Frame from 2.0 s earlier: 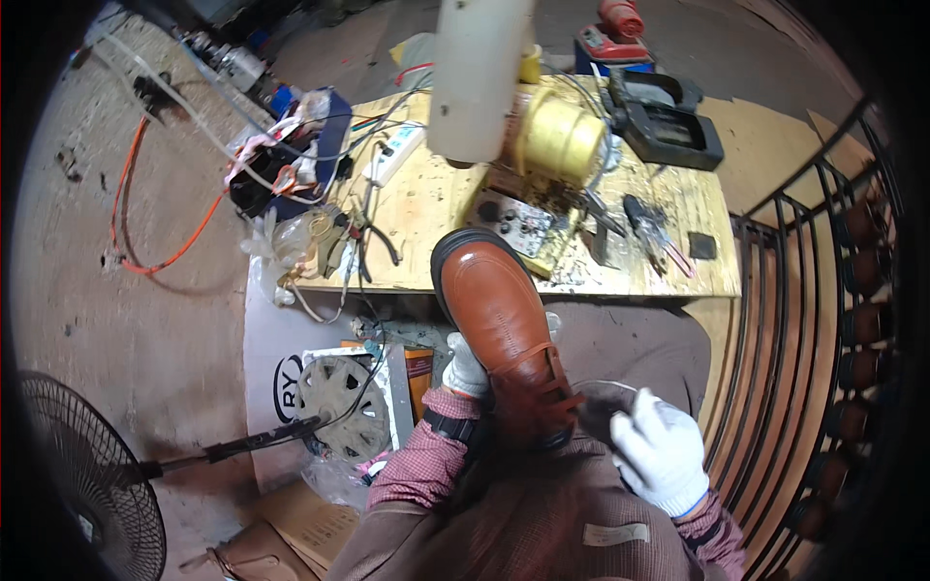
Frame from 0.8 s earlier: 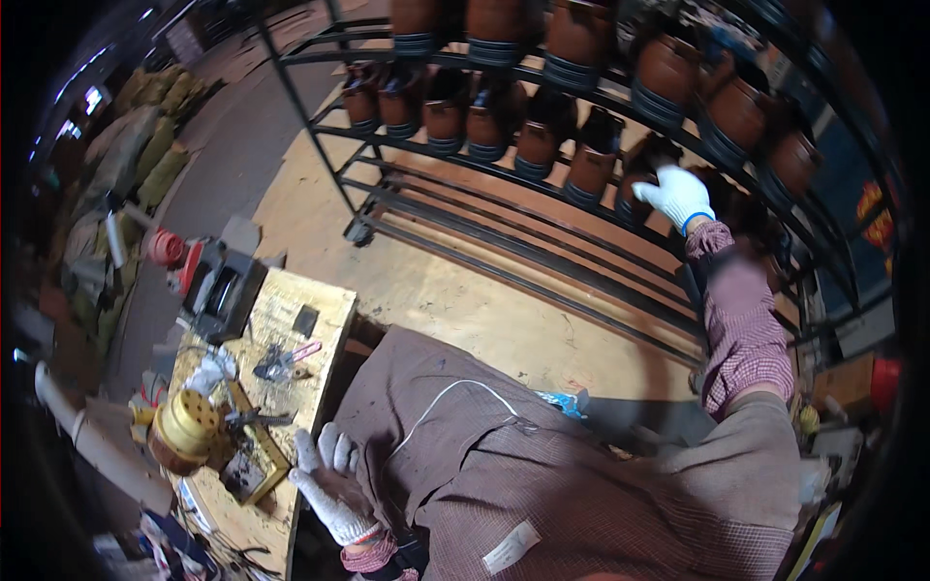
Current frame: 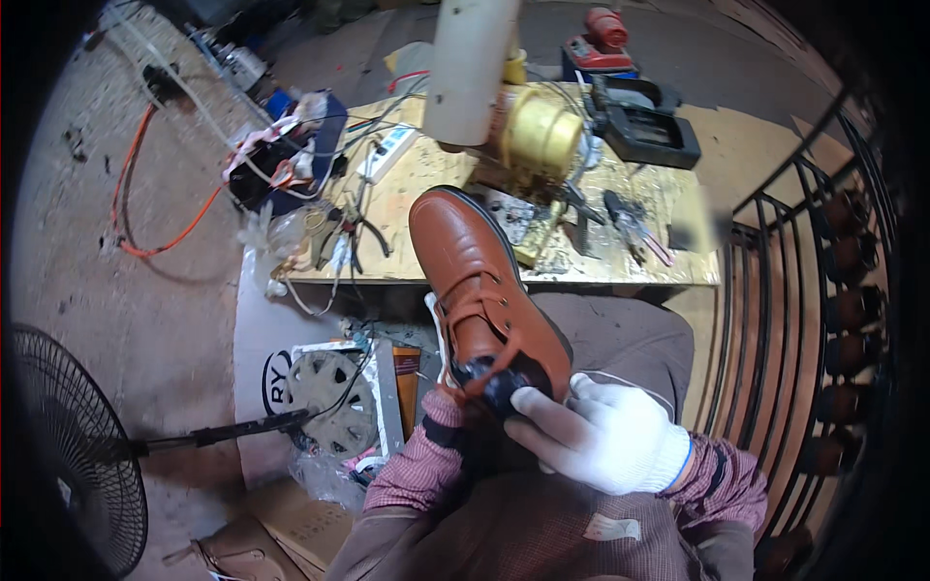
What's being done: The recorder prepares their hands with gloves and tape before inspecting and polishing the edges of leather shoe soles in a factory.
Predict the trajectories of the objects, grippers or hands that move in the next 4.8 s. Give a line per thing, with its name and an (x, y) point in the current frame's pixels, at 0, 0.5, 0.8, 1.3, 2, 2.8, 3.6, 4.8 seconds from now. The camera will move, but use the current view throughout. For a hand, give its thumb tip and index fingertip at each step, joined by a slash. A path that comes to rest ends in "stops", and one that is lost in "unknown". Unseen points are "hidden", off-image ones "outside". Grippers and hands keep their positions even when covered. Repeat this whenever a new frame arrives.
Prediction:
brown leather shoe: (487, 298) (459, 236) (461, 263) (437, 220) (414, 194) (414, 212) (763, 513) (802, 514)
brown leather shoe: (828, 453) (828, 453) (828, 453) (828, 453) (828, 453) (828, 453) (828, 453) (515, 317)
left hand: (445, 334)/(485, 304) (403, 252)/(457, 223) (376, 281)/(438, 241) (395, 206)/(363, 216) (380, 169)/(347, 193) (353, 201)/(371, 199) (598, 303)/(616, 295) (457, 313)/(517, 289)
right hand: (559, 452)/(543, 414) (645, 418)/(664, 379) (639, 405)/(650, 365) (647, 412)/(657, 377) (616, 340)/(606, 292) (646, 412)/(649, 383) (763, 528)/(771, 531) (577, 459)/(577, 413)

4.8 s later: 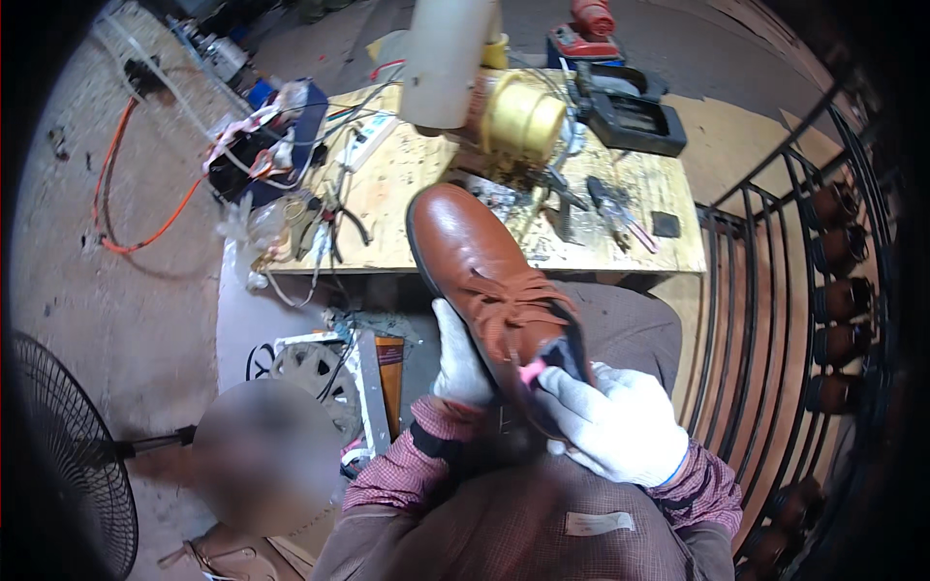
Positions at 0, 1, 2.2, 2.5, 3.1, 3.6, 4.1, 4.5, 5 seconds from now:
brown leather shoe: (497, 305) (457, 250) (423, 214) (370, 214) (482, 305) (765, 470) (818, 450) stops
brown leather shoe: (833, 394) (833, 394) (833, 394) (833, 394) (833, 394) (833, 394) (829, 392) (773, 380) (467, 277)
left hand: (437, 301)/(498, 276) (397, 254)/(445, 233) (394, 216)/(360, 225) (325, 224)/(340, 217) (405, 302)/(463, 269) (548, 264)/(580, 274) (510, 257)/(553, 259) (533, 293)/(564, 293) (428, 283)/(473, 266)
right hand: (563, 449)/(561, 402) (644, 380)/(650, 335) (495, 307)/(448, 265) (570, 387)/(570, 377) (573, 425)/(582, 340) (762, 483)/(776, 483) (834, 386)/(850, 386) (784, 377)/(787, 383) (555, 436)/(538, 380)

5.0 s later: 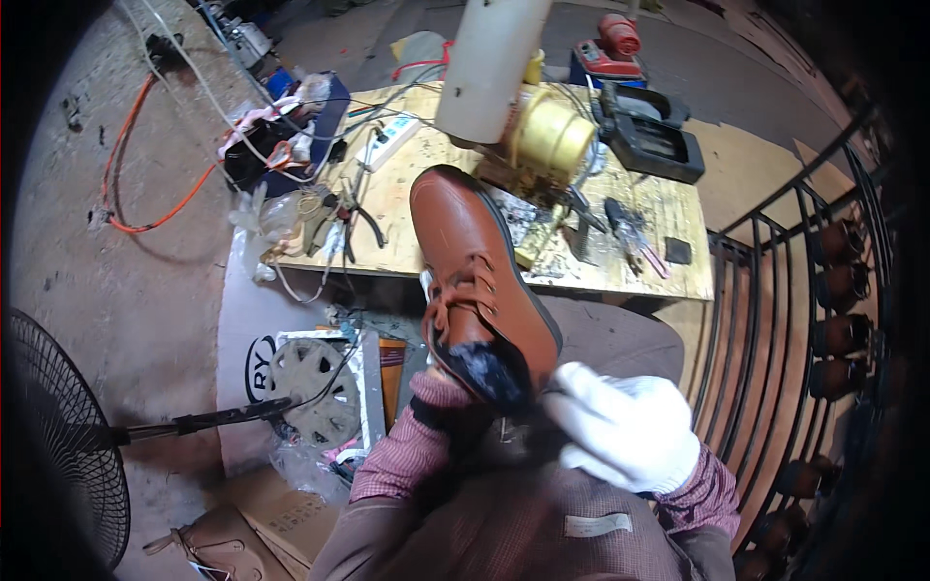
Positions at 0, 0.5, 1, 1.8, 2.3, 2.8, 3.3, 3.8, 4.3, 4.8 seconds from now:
brown leather shoe: (480, 288) (461, 239) (476, 252) (414, 156) (443, 215) (412, 240) (475, 321) (492, 342) (488, 356) (512, 356)
metal air spray gun with blue hose: (583, 215) (583, 215) (583, 215) (583, 215) (583, 215) (583, 215) (583, 215) (583, 215) (579, 224) (659, 307)
left hand: (441, 290)/(487, 278) (416, 240)/(465, 222) (399, 239)/(449, 219) (380, 117)/(338, 140) (400, 203)/(369, 210) (338, 244)/(368, 212) (443, 287)/(502, 297) (492, 322)/(520, 339) (498, 333)/(521, 351) (514, 329)/(539, 349)
right hand: (563, 453)/(551, 398) (640, 420)/(659, 379) (623, 411)/(635, 367) (640, 386)/(646, 344) (503, 312)/(474, 277) (624, 412)/(628, 390) (614, 435)/(620, 388) (629, 344)/(662, 272) (556, 237)/(556, 232) (619, 330)/(616, 298)

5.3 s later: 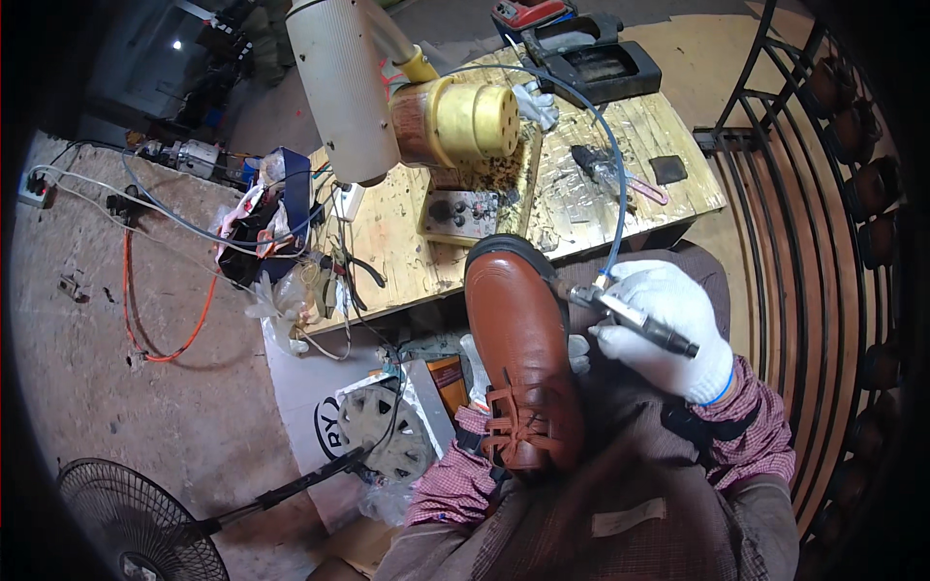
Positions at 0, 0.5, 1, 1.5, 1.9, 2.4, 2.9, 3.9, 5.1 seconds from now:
brown leather shoe: (523, 353) (509, 346) (479, 326) (449, 353) (720, 293) (878, 304) (888, 304) stops
brown leather shoe: (881, 243) (881, 243) (881, 243) (881, 243) (881, 243) (881, 243) (853, 267) (440, 248) (344, 204)
metal air spray gun with blue hose: (628, 314) (600, 362) (630, 346) (562, 186) stops
left hand: (515, 327)/(556, 329) (507, 325)/(554, 321) (447, 292)/(489, 267) (422, 344)/(468, 310) (617, 252)/(651, 220) (511, 292)/(537, 279) (551, 296)/(584, 275) (399, 267)/(433, 233) (314, 196)/(296, 237)
right hand: (599, 342)/(611, 325) (588, 382)/(589, 360) (623, 376)/(623, 364) (616, 306)/(601, 255) (732, 441)/(759, 417) unknown

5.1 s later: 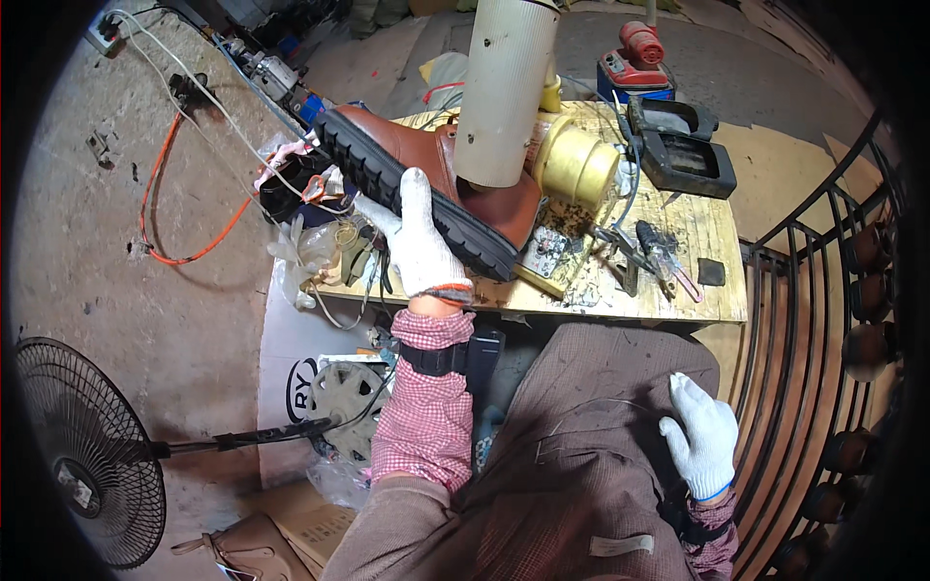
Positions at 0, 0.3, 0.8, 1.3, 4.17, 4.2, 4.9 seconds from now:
brown leather shoe: (429, 189) (424, 204) (482, 322) (454, 265) (865, 408) stops
brown leather shoe: (869, 344) (869, 344) (869, 344) (869, 344) (503, 258) (502, 254) (501, 274)
left hand: (410, 171)/(359, 198) (393, 174)/(360, 201) (448, 302)/(498, 283) (402, 253)/(446, 230) (455, 285)/(495, 267) (453, 282)/(491, 264) (425, 275)/(471, 251)
right hand: (664, 426)/(677, 385) (640, 414)/(645, 368) (650, 434)/(658, 397) (671, 444)/(684, 410) (643, 464)/(662, 417) (645, 464)/(665, 418) (653, 441)/(663, 401)

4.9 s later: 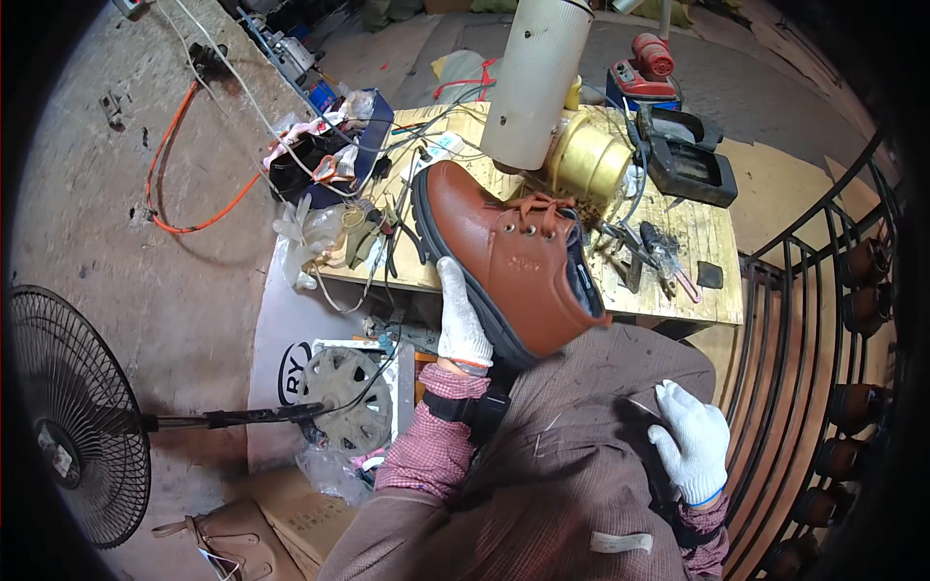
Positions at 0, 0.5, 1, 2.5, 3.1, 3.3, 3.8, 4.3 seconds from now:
brown leather shoe: (506, 266) (465, 180) (461, 194) (539, 370) (546, 377) (551, 376) (540, 361) (497, 347)
metal air spray gun with blue hose: (628, 248) (628, 248) (628, 248) (646, 274) (651, 330) (646, 348) (626, 390) (627, 252)
left hand: (438, 256)/(482, 239) (428, 179)/(379, 196) (425, 165)/(382, 190) (508, 342)/(550, 339) (518, 342)/(556, 340) (517, 346)/(554, 345) (519, 348)/(551, 348) (460, 324)/(492, 316)
right hand: (652, 433)/(663, 393) (672, 427)/(683, 392) (624, 383)/(621, 335) (645, 313)/(631, 281) (617, 347)/(616, 333) (613, 361)/(624, 342) (600, 416)/(618, 409) (629, 300)/(643, 273)

